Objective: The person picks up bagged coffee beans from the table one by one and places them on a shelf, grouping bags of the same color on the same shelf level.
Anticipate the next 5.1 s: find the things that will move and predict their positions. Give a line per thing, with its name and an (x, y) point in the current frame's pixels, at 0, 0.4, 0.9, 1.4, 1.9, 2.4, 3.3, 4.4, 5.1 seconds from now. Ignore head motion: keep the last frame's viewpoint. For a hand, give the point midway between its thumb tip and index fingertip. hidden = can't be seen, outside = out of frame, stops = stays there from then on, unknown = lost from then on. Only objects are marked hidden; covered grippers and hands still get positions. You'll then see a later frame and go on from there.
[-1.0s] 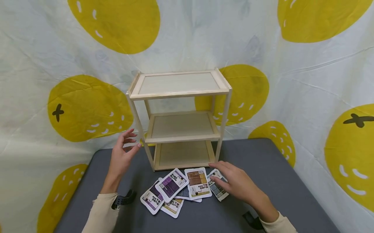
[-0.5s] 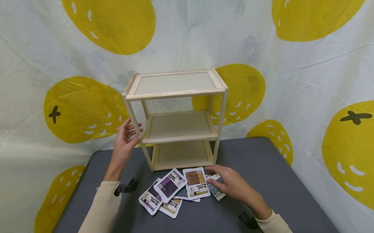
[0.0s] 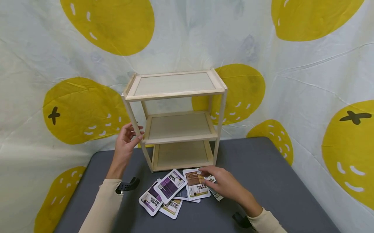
purple and white coffee bag: (170, 186) (170, 186) (170, 186) (170, 186) (170, 186) (171, 186) (174, 187) (178, 193) (179, 191)
right hand: (204, 176) (197, 178) (189, 174) (185, 172) (182, 174) (179, 177) (180, 180) (185, 189) (183, 186)

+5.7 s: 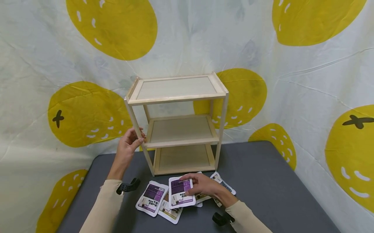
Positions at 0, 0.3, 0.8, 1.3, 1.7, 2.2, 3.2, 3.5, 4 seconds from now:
purple and white coffee bag: (182, 192) (184, 191) (184, 189) (186, 186) (186, 184) (186, 176) (187, 159) (189, 152) (193, 138)
right hand: (186, 188) (189, 187) (189, 185) (191, 181) (192, 178) (193, 172) (194, 154) (197, 148) (203, 133)

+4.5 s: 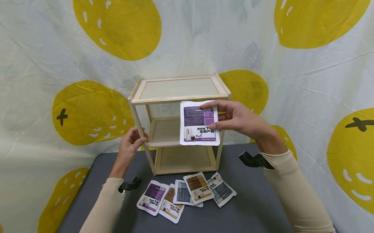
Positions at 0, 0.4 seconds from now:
purple and white coffee bag: (200, 123) (203, 107)
right hand: (210, 118) (214, 102)

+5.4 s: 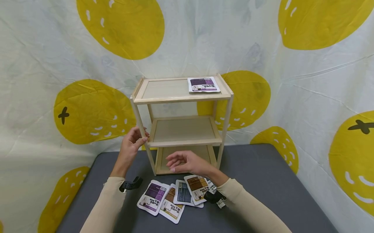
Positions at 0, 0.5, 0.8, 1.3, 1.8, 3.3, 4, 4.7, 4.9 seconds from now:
purple and white coffee bag: (154, 197) (154, 197) (154, 197) (154, 197) (154, 197) (152, 194) (156, 194) (170, 192) (173, 192)
right hand: (172, 166) (169, 171) (167, 176) (163, 181) (161, 185) (157, 193) (160, 192) (172, 188) (175, 187)

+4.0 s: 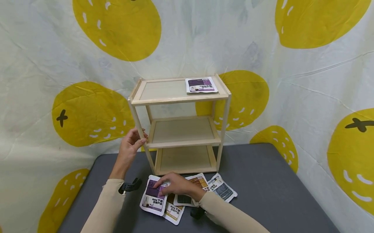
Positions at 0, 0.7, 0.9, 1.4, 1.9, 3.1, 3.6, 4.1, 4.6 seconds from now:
purple and white coffee bag: (155, 195) (169, 193) (172, 193) (176, 187) (181, 179) (186, 157) (185, 147) (184, 139) (182, 130)
right hand: (159, 193) (171, 189) (174, 188) (178, 183) (184, 174) (192, 150) (192, 139) (191, 131) (191, 121)

